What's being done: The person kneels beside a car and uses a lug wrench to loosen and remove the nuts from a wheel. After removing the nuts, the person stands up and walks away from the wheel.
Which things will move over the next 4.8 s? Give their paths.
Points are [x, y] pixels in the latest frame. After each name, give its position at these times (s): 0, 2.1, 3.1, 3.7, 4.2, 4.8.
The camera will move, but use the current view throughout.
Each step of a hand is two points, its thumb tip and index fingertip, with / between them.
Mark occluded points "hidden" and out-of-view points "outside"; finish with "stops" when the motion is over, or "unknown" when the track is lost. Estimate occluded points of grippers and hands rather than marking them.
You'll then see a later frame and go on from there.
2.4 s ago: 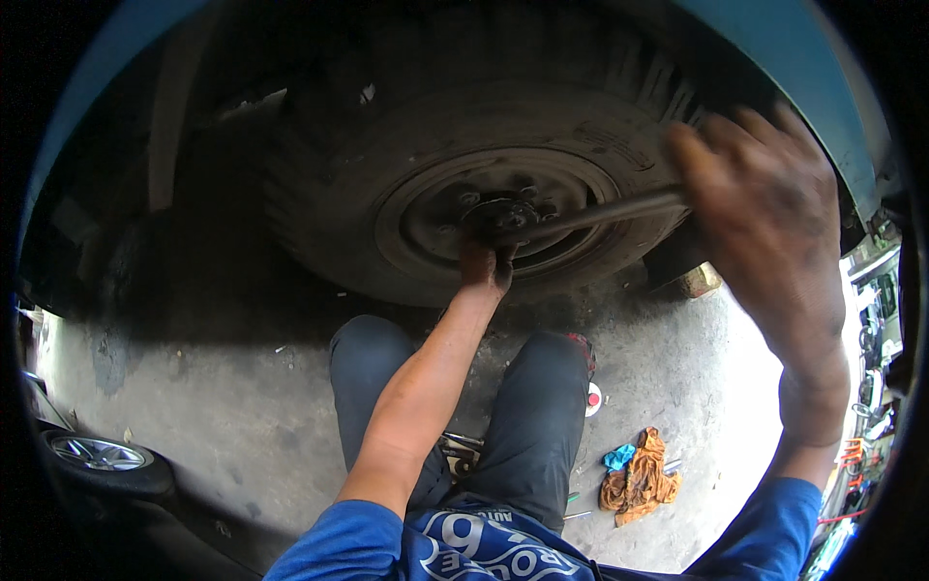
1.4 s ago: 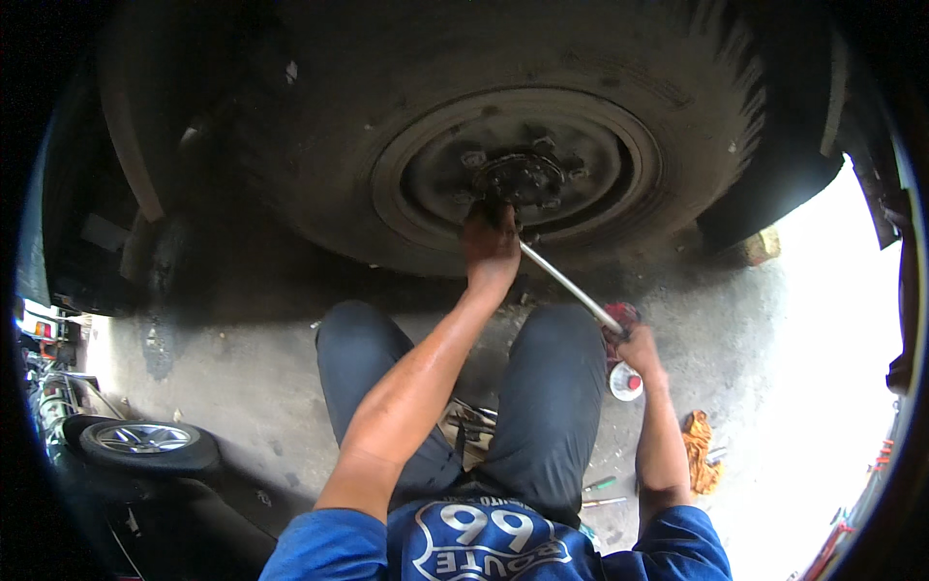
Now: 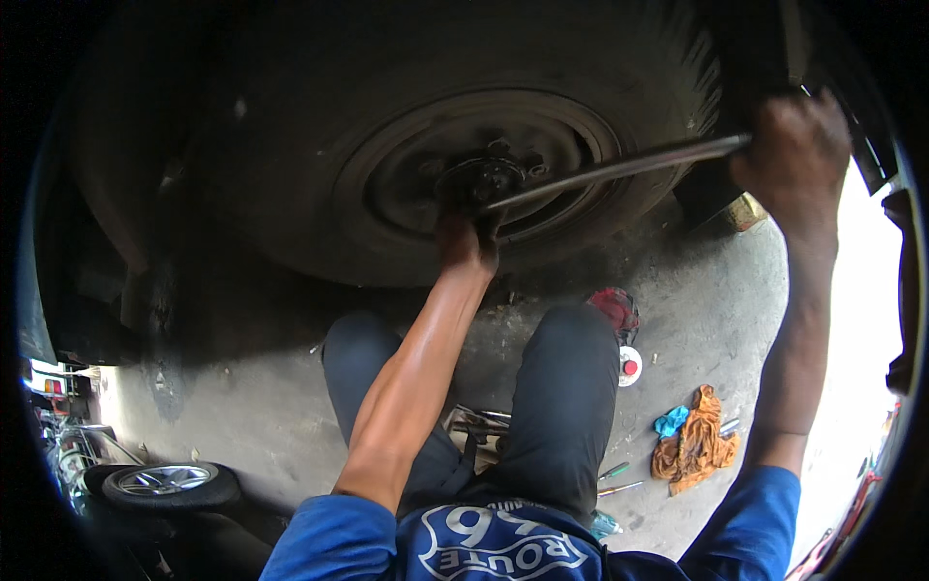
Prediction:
long steel lug wrench: [610, 170] [606, 184] [612, 225] [570, 160] [600, 187] [538, 277]
left hand: [455, 183]/[463, 170] [473, 193]/[484, 188] [468, 197]/[482, 188] [460, 180]/[465, 166] [458, 189]/[461, 178] [469, 209]/[464, 206]
right hand: [763, 154]/[764, 147] [723, 188]/[728, 178] [752, 257]/[752, 238] [738, 112]/[691, 73] [727, 190]/[736, 168] [587, 319]/[593, 312]

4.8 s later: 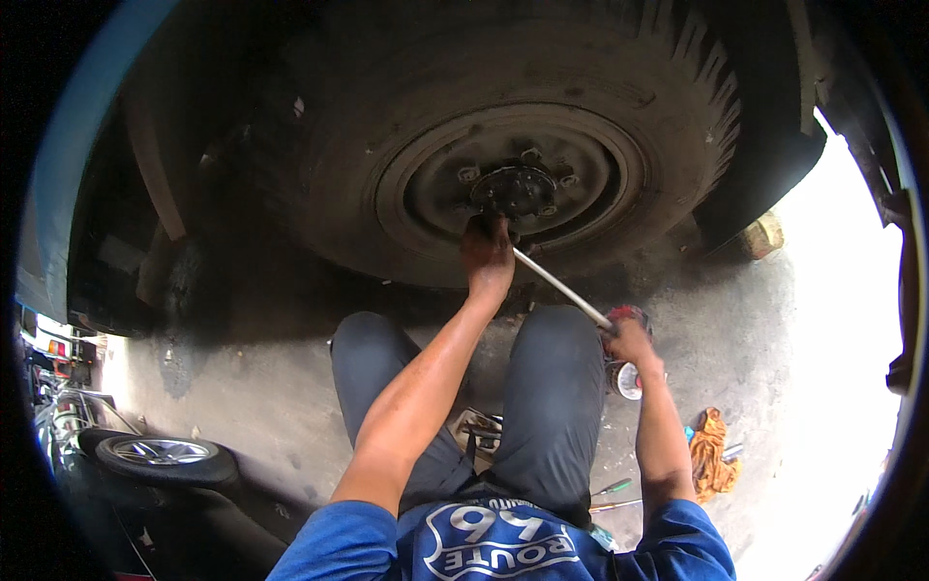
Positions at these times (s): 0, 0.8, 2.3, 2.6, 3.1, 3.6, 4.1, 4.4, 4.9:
long steel lug wrench: [560, 286] [575, 171] [636, 214] [628, 221] [585, 240] [583, 273] [621, 185] [571, 139] [584, 149]
left hand: [502, 214]/[496, 211] [491, 182]/[504, 170] [490, 188]/[501, 174] [495, 190]/[501, 181] [502, 201]/[500, 192] [503, 204]/[502, 204] [496, 187]/[502, 174] [499, 184]/[501, 171] [501, 182]/[512, 176]
right hand: [603, 332]/[609, 327] [716, 132]/[623, 75] [783, 233]/[776, 202] [743, 242]/[755, 232] [657, 258]/[659, 243] [647, 313]/[650, 303] [768, 151]/[736, 111] [678, 56]/[599, 28] [703, 68]/[688, 45]

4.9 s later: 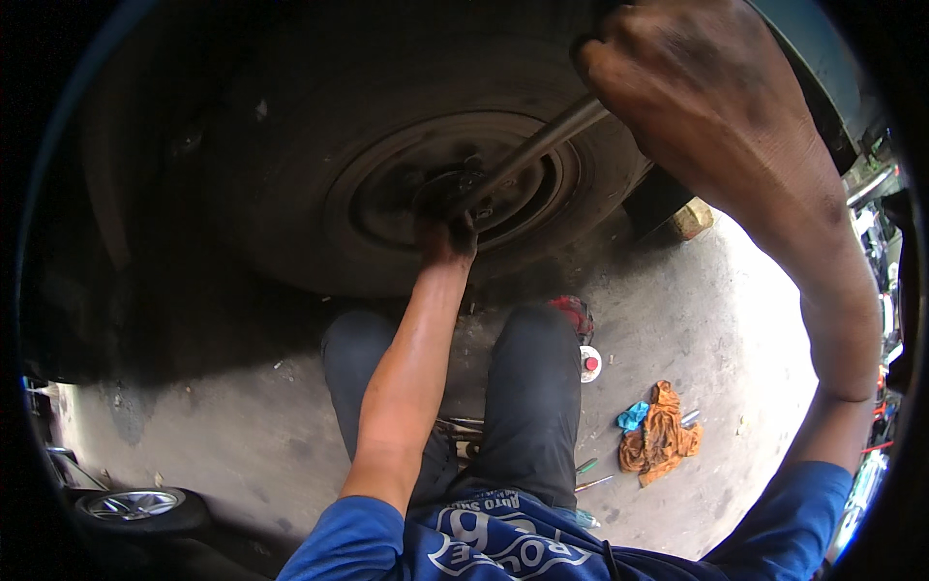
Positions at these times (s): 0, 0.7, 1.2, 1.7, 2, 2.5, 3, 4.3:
long steel lug wrench: [528, 153] [564, 202] [565, 206] [590, 211] [584, 227] [543, 229] [565, 224] [575, 210]
left hand: [443, 189]/[453, 182] [430, 192]/[442, 184] [431, 202]/[450, 191] [461, 212]/[441, 203] [459, 214]/[449, 209] [446, 208]/[436, 205] [440, 216]/[444, 210] [457, 212]/[450, 197]
right hand: [644, 80]/[633, 61] [687, 200]/[692, 188] [699, 210]/[711, 199] [684, 226]/[717, 221] [656, 243]/[672, 239] [595, 243]/[598, 235] [669, 232]/[679, 223] [677, 219]/[685, 197]

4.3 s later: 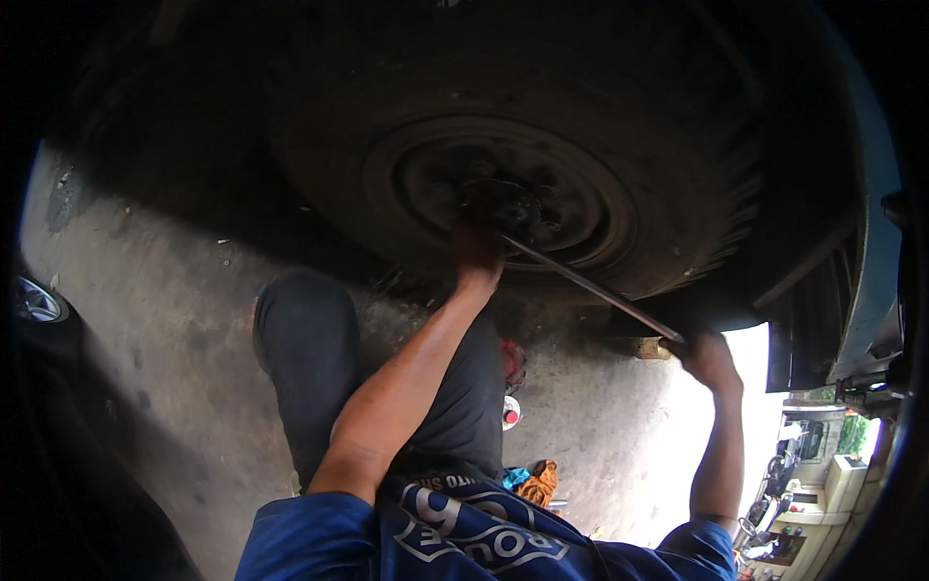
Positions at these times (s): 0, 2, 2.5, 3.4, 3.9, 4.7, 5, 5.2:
long steel lug wrench: [592, 288] [556, 290] [599, 279] [587, 299] [577, 296] [589, 346] [587, 336] [579, 328]
left hand: [493, 219]/[494, 201] [478, 219]/[476, 213] [480, 197]/[495, 194] [488, 198]/[496, 204] [494, 202]/[499, 208] [501, 249]/[506, 249] [514, 247]/[521, 241] [516, 245]/[519, 231]
right hand: [664, 347]/[680, 334] [617, 345]/[622, 336] [696, 342]/[708, 330] [649, 360]/[663, 366] [632, 347]/[638, 335] [661, 405]/[671, 412] [640, 399]/[654, 410] [626, 385]/[642, 393]

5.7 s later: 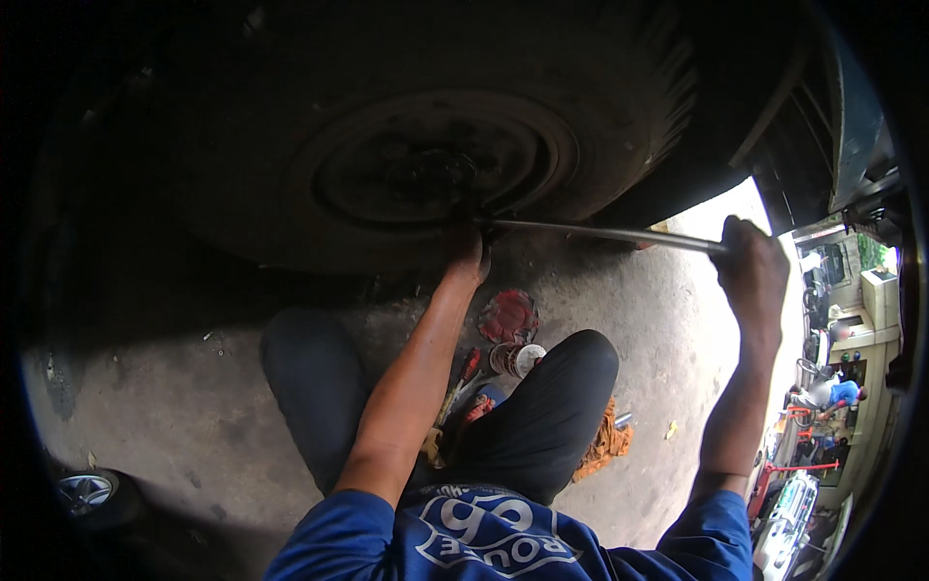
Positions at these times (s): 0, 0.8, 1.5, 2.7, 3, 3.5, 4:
long steel lug wrench: [602, 232] [530, 265] [601, 253] [390, 224] [343, 231] [522, 243] [370, 208]
left hand: [470, 197]/[475, 184] [476, 213]/[466, 187] [470, 186]/[476, 177] [204, 202]/[190, 179] [275, 296]/[227, 261] [577, 249]/[587, 261] [266, 179]/[258, 162]
right hand: [726, 246]/[731, 245] [568, 295]/[572, 293] [689, 303]/[703, 300] [227, 290]/[212, 241] [423, 272]/[441, 251] [601, 299]/[603, 292] [453, 244]/[403, 227]

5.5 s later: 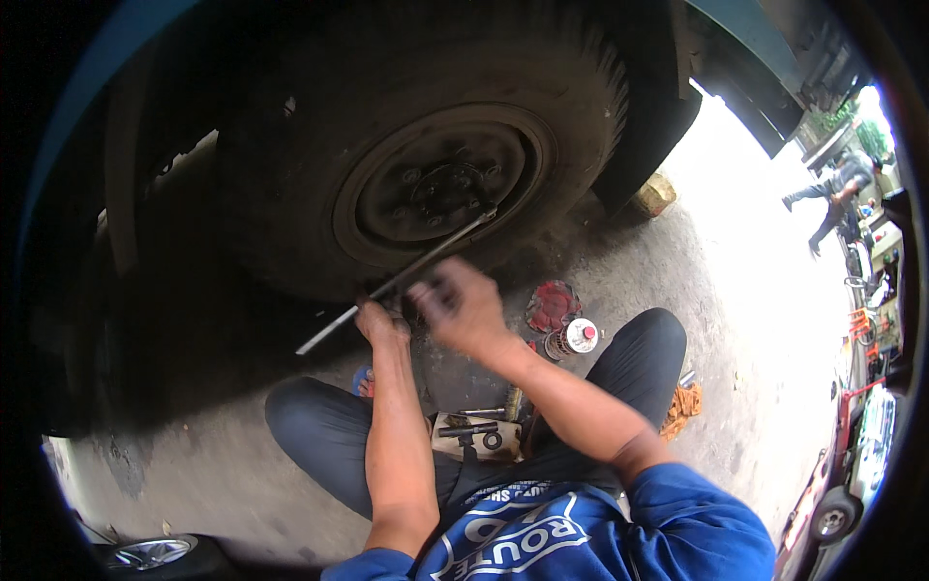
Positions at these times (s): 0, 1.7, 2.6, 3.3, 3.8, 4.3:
long steel lug wrench: [398, 280] [488, 260] [401, 282] [590, 173] [375, 265] [492, 255]
left hand: [354, 290]/[370, 276] [445, 334]/[455, 349] [331, 316]/[341, 306] [480, 242]/[473, 235] [290, 272]/[303, 267] [447, 321]/[460, 334]
right hand: [416, 300]/[433, 287] [480, 295]/[482, 297] [393, 329]/[393, 307] [608, 173]/[596, 164] [376, 346]/[364, 325] [493, 289]/[493, 286]

